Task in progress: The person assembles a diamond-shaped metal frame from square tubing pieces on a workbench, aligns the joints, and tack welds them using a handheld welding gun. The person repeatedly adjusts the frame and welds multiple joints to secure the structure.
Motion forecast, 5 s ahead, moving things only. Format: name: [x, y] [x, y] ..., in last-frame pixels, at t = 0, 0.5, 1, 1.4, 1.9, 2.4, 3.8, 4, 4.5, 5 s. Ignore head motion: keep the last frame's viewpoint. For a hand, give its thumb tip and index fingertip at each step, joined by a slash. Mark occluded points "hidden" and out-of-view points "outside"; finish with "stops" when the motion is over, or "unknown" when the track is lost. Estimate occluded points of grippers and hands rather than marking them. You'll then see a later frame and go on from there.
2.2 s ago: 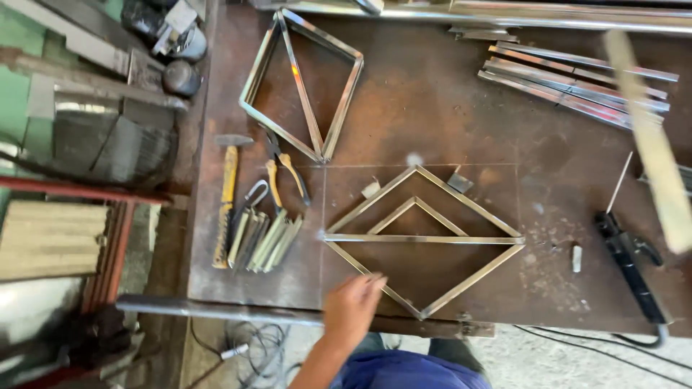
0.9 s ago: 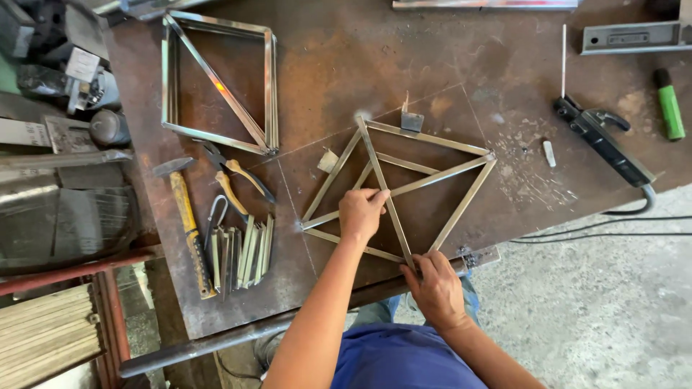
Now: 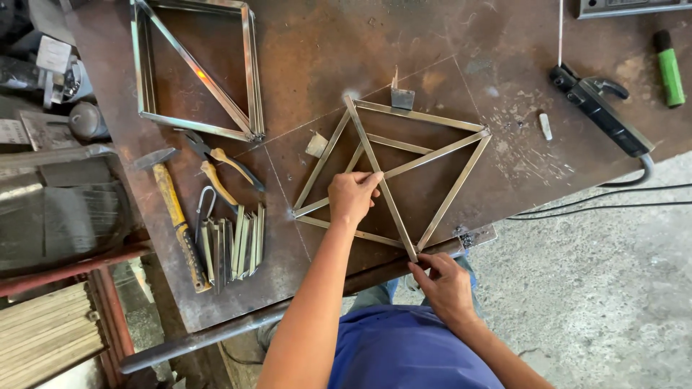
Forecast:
long straight square metal tube: [382, 180] [383, 180] [384, 181] [383, 181] [385, 180] [513, 136] stops
left hand: [379, 176]/[379, 184] [379, 176]/[379, 181] [380, 177]/[380, 180] [382, 175]/[381, 179] [383, 178]/[382, 179] [410, 208]/[397, 193] [336, 213]/[328, 199] stops
right hand: [414, 268]/[417, 259] [417, 267]/[421, 258] [417, 269]/[420, 261] [416, 268]/[420, 260] [418, 273]/[420, 263] [505, 209]/[519, 200] [437, 177]/[436, 153] [419, 165]/[425, 151] [414, 162]/[418, 156] [416, 161]/[420, 156]

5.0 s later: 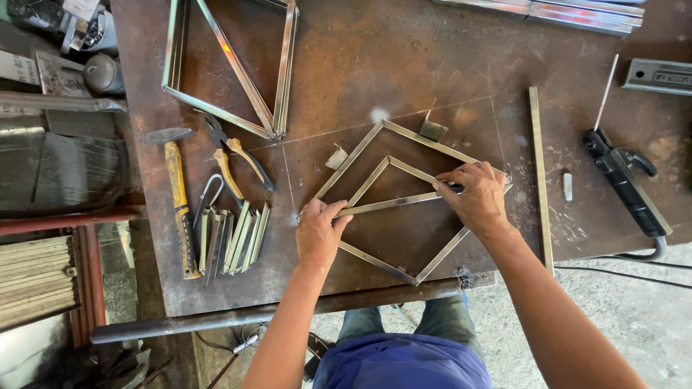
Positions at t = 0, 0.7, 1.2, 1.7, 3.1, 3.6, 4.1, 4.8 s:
black welding electrode holder with rod: [626, 183] [626, 183] [626, 183] [626, 183] [626, 183] [644, 252] [659, 313] [581, 384]
left hand: [350, 221]/[345, 206] [378, 223]/[359, 189] [416, 209]/[423, 181] [417, 206]/[427, 185] [403, 206]/[412, 182] [416, 200]/[424, 180] [419, 205]/[428, 183] [422, 216]/[427, 180]
right hand: [436, 185]/[440, 180] [465, 183]/[474, 170] [531, 226]/[536, 218] [456, 216]/[460, 192] [529, 185]/[548, 167] unknown

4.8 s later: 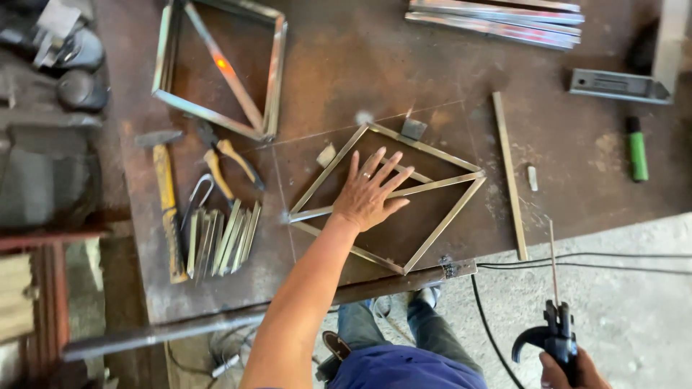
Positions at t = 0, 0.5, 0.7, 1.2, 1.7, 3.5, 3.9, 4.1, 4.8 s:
black welding electrode holder with rod: [560, 348] [544, 348] [537, 348] [519, 348] outside outside [529, 344] [505, 336] [482, 290]
left hand: [407, 201]/[410, 167] [399, 314]/[369, 284] [367, 388]/[351, 371] outside [290, 371]/[284, 362] unknown

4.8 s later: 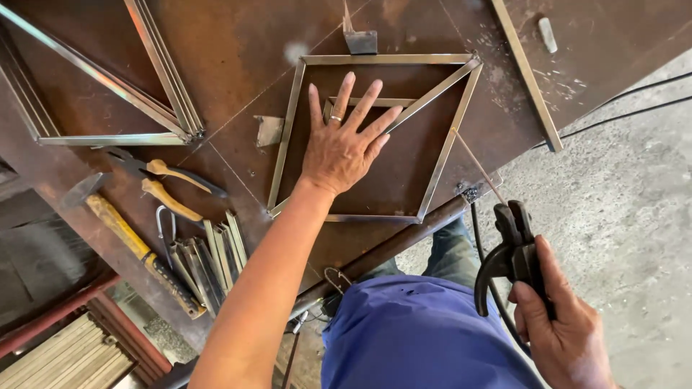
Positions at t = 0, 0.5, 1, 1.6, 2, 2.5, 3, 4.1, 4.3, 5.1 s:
black welding electrode holder with rod: [526, 263] [521, 251] [493, 214] [476, 198] [474, 196] [474, 189] [482, 192] [498, 222] [504, 222] [488, 190]
left hand: [388, 135]/[398, 106] [384, 131]/[397, 105] [383, 131]/[398, 104] [382, 130]/[396, 103] [381, 130]/[394, 103] [378, 128]/[394, 101] [380, 128]/[392, 99] [378, 127]/[390, 97] [379, 127]/[385, 92] [343, 146]/[317, 141]
right hand: [520, 296]/[542, 244] [515, 282]/[539, 229] [494, 247]/[510, 195] [482, 227]/[491, 175] [480, 226]/[489, 174] [479, 222]/[487, 170] [486, 227]/[497, 177] [499, 257]/[518, 199] [502, 258]/[523, 200] [506, 228]/[497, 161]

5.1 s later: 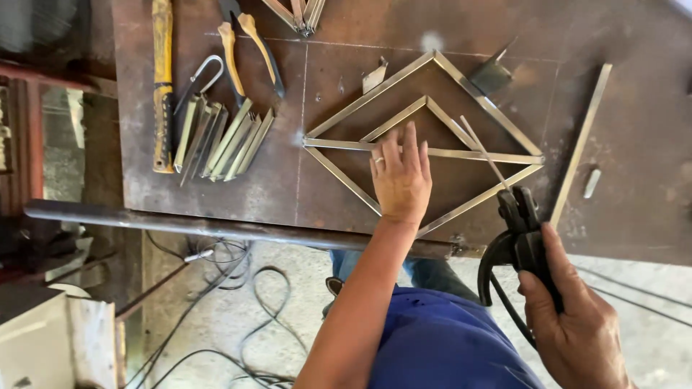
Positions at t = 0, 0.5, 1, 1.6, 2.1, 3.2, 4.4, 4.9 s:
long straight square metal tube: [580, 149] [580, 149] [580, 149] [580, 149] [580, 149] [580, 149] [427, 134] [430, 141]
black welding electrode holder with rod: [530, 251] [499, 233] [467, 231] [453, 222] [439, 217] [624, 198] [639, 192] [639, 192]
left hand: [422, 145]/[410, 125] [430, 125]/[413, 102] [428, 130]/[429, 101] [427, 128]/[426, 102] [425, 127]/[426, 101] [414, 140]/[409, 114] [431, 134]/[422, 124] [433, 136]/[423, 125]
right hand: [526, 287]/[551, 233] [510, 273]/[528, 214] [484, 269]/[490, 213] [465, 258]/[468, 205] [454, 254]/[455, 202] [595, 215]/[627, 195] [423, 199]/[433, 203] [429, 208]/[448, 205]

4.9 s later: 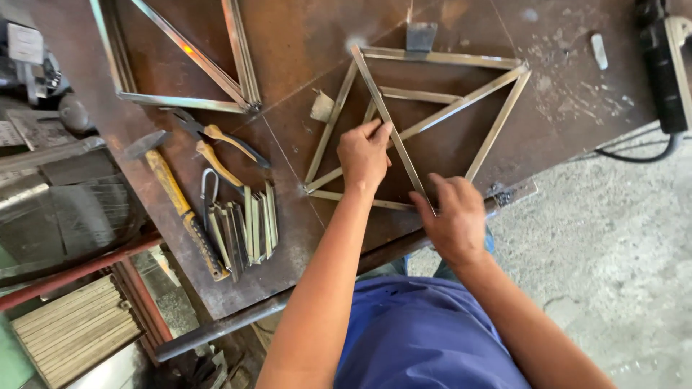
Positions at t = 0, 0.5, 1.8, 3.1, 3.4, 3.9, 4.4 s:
long straight square metal tube: [394, 132] [399, 137] [399, 136] [473, 94] [540, 63] [544, 72] [544, 72]
black welding electrode holder with rod: [664, 67] [664, 67] [664, 67] [664, 67] [664, 67] [664, 67] [604, 54]
left hand: [389, 128]/[380, 122] [392, 123]/[382, 119] [389, 123]/[377, 117] [466, 137]/[448, 121] [435, 142]/[404, 113] [436, 128]/[403, 102] [435, 126]/[405, 101]
right hand: [417, 192]/[433, 181] [433, 236]/[445, 229] [442, 228]/[448, 218] [471, 193]/[481, 180] [531, 134]/[543, 134] [581, 106]/[602, 88] [573, 88]/[580, 76]

